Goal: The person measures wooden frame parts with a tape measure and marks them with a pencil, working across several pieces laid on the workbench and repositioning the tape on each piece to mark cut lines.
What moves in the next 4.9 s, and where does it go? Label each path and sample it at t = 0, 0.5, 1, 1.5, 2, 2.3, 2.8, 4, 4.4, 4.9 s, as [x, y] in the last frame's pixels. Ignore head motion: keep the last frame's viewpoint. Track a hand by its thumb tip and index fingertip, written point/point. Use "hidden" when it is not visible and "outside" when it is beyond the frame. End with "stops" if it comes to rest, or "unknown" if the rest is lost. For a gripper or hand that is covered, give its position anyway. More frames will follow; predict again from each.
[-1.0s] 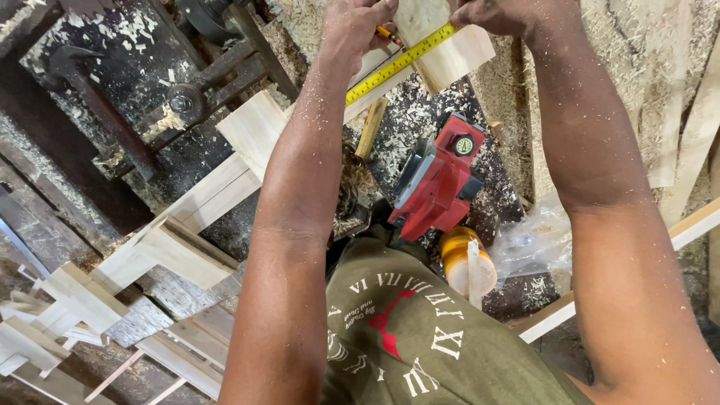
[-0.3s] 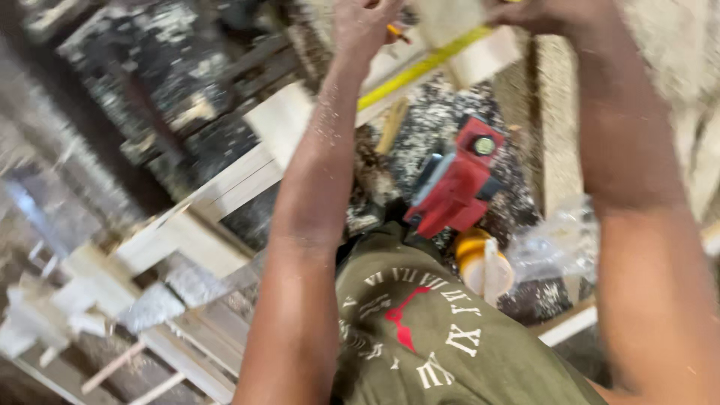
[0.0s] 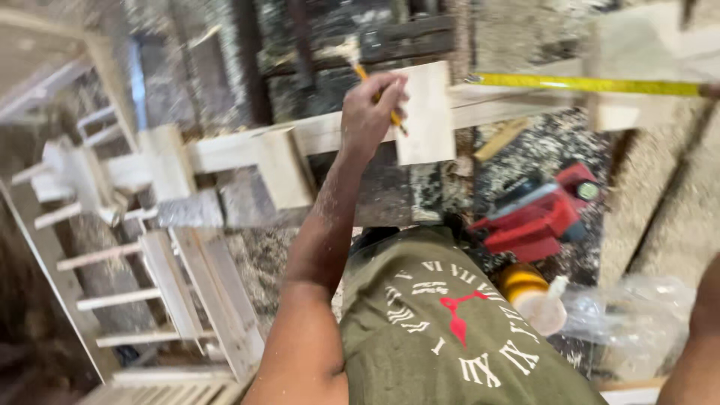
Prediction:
yellow tape measure: [596, 85] [450, 106] [402, 118] [393, 120] stops
yellow pencil: [379, 97] [343, 210] [348, 205] [375, 182] [398, 162] [403, 164] [401, 157] stops
left hand: [401, 84]/[407, 80] [355, 201]/[356, 197] [366, 199]/[368, 195] [393, 172]/[390, 164] [418, 143]/[415, 135] [422, 146]/[420, 139] [423, 141]/[416, 129] stops
right hand: [639, 92]/[655, 92] [515, 91]/[526, 81] [459, 99]/[472, 92] [452, 101]/[463, 96] [449, 102]/[462, 95] stops

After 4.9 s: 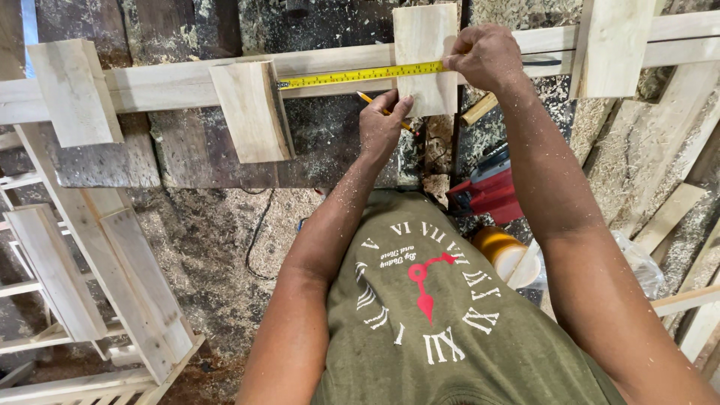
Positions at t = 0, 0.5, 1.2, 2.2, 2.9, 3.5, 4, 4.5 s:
yellow tape measure: [374, 74] [386, 64] [337, 20] [90, 77] [85, 86] stops
yellow pencil: [385, 111] [383, 102] [315, 130] [62, 188] [109, 139] stops
left hand: [413, 92]/[404, 83] [418, 84]/[407, 80] [338, 127]/[333, 112] [66, 171]/[70, 164] [109, 123]/[120, 115] [109, 118]/[119, 106] stops
right hand: [437, 58]/[452, 52] [445, 54]/[456, 47] [417, 20]/[430, 15] [140, 61]/[146, 54] [139, 70]/[149, 65] [133, 74]/[144, 71] stops

